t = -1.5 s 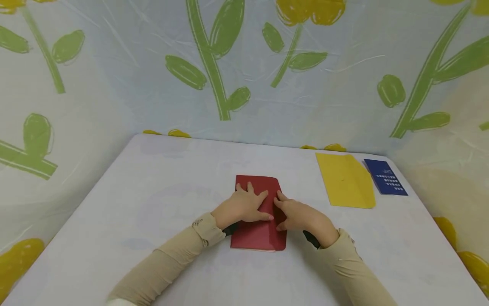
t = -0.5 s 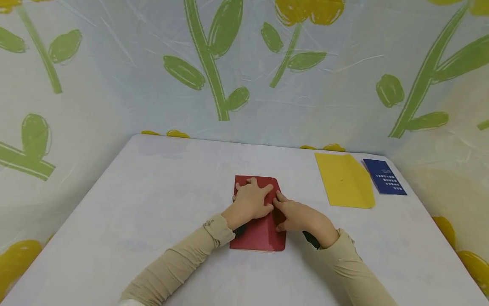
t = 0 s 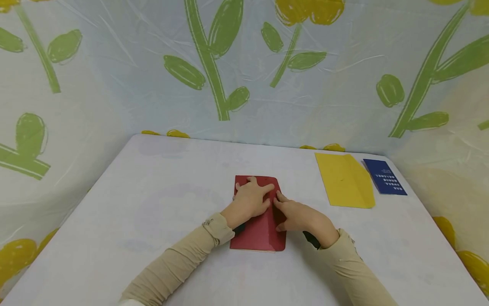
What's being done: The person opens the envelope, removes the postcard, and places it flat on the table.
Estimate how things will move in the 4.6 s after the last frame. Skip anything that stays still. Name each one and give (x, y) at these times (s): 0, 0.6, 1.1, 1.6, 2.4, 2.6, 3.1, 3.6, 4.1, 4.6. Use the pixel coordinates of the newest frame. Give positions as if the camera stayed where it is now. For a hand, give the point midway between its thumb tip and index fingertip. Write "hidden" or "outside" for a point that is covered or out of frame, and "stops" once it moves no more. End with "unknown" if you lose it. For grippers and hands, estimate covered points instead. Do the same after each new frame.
left hand: (272, 193) (272, 191) (271, 190) (271, 191) (269, 206) (264, 212) (258, 228) unknown

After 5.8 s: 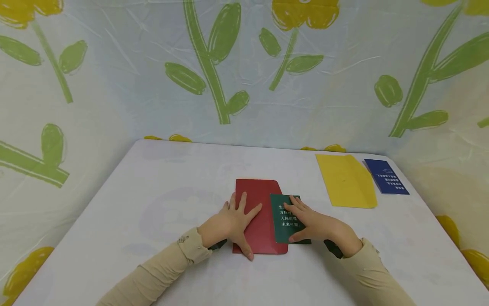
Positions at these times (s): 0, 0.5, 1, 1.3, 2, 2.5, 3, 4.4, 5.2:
red envelope: (259, 217) (260, 221) (262, 226) (262, 229) (261, 229) (263, 231) (264, 232) (301, 253) (327, 255)
dark green postcard with white text: (290, 219) (292, 221) (300, 229) (303, 231) (308, 234) (313, 235) (315, 236) (353, 252) (386, 253)
right hand: (287, 222) (284, 223) (292, 231) unknown

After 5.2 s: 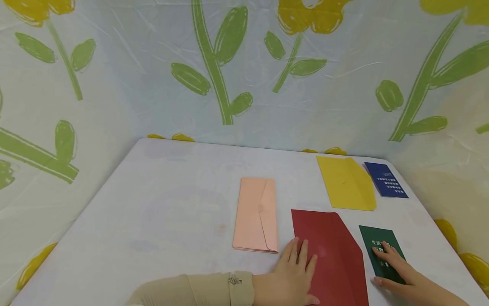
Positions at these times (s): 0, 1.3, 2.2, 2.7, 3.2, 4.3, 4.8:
red envelope: (327, 255) (356, 256) (371, 256) (373, 256) stops
dark green postcard with white text: (385, 254) (413, 253) (426, 252) (427, 252) (427, 252) (424, 250) hidden
left hand: (321, 282) (342, 295) (360, 296) (364, 299) stops
right hand: (374, 265) (399, 270) (415, 267) unknown

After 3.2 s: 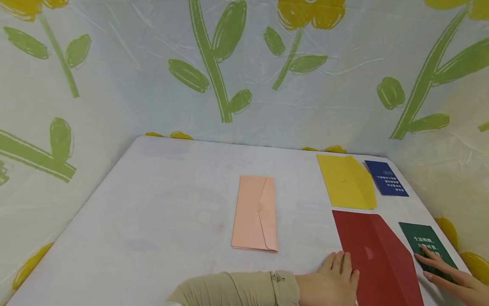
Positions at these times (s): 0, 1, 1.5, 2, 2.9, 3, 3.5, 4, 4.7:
left hand: (364, 298) (364, 298) (365, 298) (365, 295) (294, 206) (281, 197) (246, 186) (254, 211) (255, 220)

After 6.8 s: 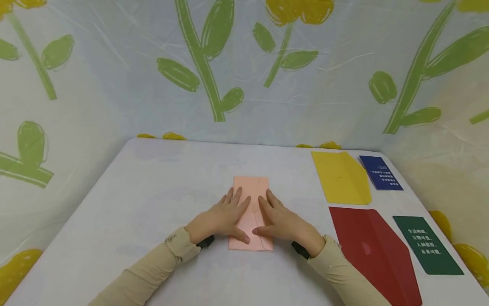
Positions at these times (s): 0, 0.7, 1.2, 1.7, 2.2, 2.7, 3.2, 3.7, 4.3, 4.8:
right hand: (258, 214) (260, 212) (271, 207) (272, 216) stops

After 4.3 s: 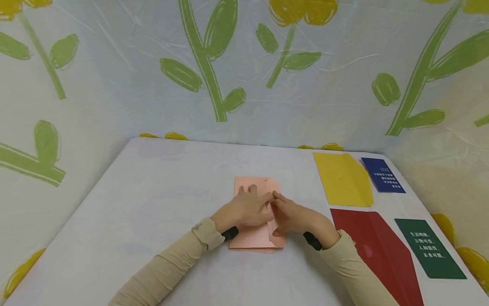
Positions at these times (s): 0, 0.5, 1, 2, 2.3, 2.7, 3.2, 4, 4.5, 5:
dark green postcard with white text and lines: hidden hidden hidden hidden hidden (269, 211) (278, 213) (281, 214) (290, 215) (297, 214)
left hand: (272, 206) (269, 210) (268, 211) (270, 214) (271, 215) (271, 216) (272, 218) (271, 219) (271, 219) (265, 213)
right hand: (272, 216) (271, 215) (268, 216) (270, 215) (270, 215) (272, 217) (286, 221) (276, 219) (282, 219) (288, 217)

